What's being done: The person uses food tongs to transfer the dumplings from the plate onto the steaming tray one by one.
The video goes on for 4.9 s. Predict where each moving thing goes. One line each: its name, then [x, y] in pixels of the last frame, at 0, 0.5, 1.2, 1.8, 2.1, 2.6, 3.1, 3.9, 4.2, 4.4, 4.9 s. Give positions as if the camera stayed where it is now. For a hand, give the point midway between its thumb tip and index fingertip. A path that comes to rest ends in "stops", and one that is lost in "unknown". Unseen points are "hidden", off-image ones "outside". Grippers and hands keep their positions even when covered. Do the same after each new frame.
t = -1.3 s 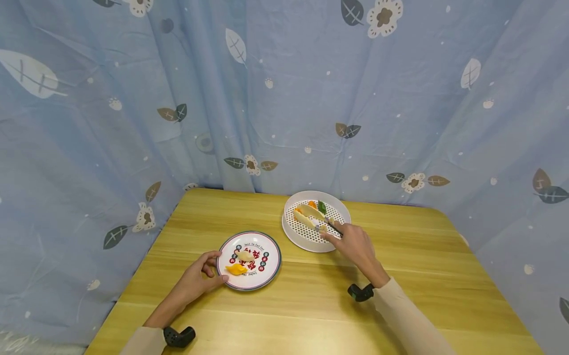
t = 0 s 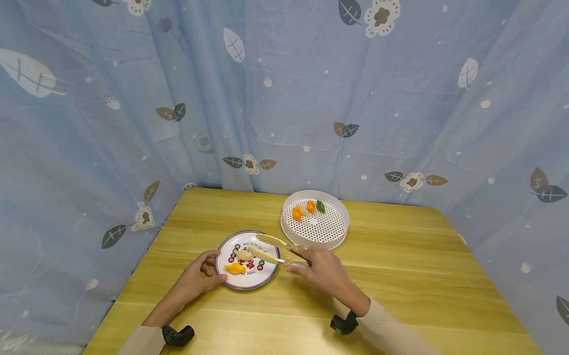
cream-tipped metal food tongs: [278, 252] [270, 261] [268, 261] [271, 256] [279, 249] [298, 233] [314, 231] [317, 231] [317, 231] [317, 231] [312, 231]
cream white dumpling: [244, 254] [244, 254] [243, 253] [244, 247] [252, 238] [274, 221] [291, 218] [297, 223] [297, 224] [297, 224] hidden
right hand: [288, 261] [281, 269] [279, 268] [281, 265] [289, 256] [308, 243] [322, 239] [324, 237] [324, 238] [324, 237] [318, 238]

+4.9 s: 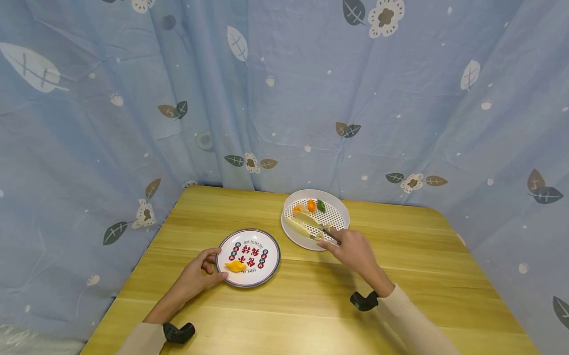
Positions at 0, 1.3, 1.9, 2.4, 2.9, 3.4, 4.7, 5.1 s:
cream-tipped metal food tongs: [313, 230] [274, 266] [268, 273] [267, 273] [272, 261] [290, 246] [334, 228] [331, 228]
yellow dumpling: [236, 266] [236, 266] [236, 266] [236, 264] [245, 252] [265, 232] [313, 215] [311, 216]
right hand: [319, 237] [283, 272] [276, 276] [274, 277] [283, 269] [302, 254] [342, 239] [338, 238]

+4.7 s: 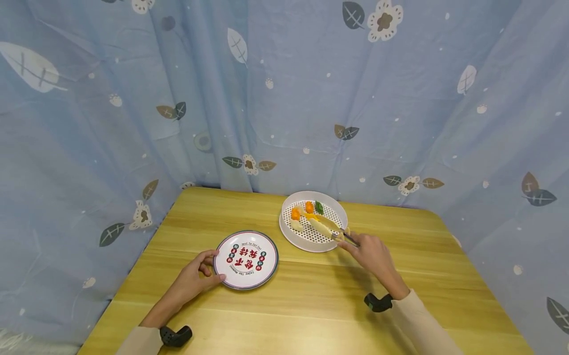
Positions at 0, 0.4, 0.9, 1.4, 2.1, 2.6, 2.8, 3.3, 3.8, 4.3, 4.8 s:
cream-tipped metal food tongs: [333, 230] [330, 230] [328, 230] [328, 228] [324, 231] [324, 234] [324, 236] [316, 248] [305, 259] [293, 268] [287, 272]
right hand: [340, 241] [336, 240] [336, 241] [337, 236] [333, 245] [335, 253] [336, 256] [324, 261] [312, 264] [302, 273] [297, 276]

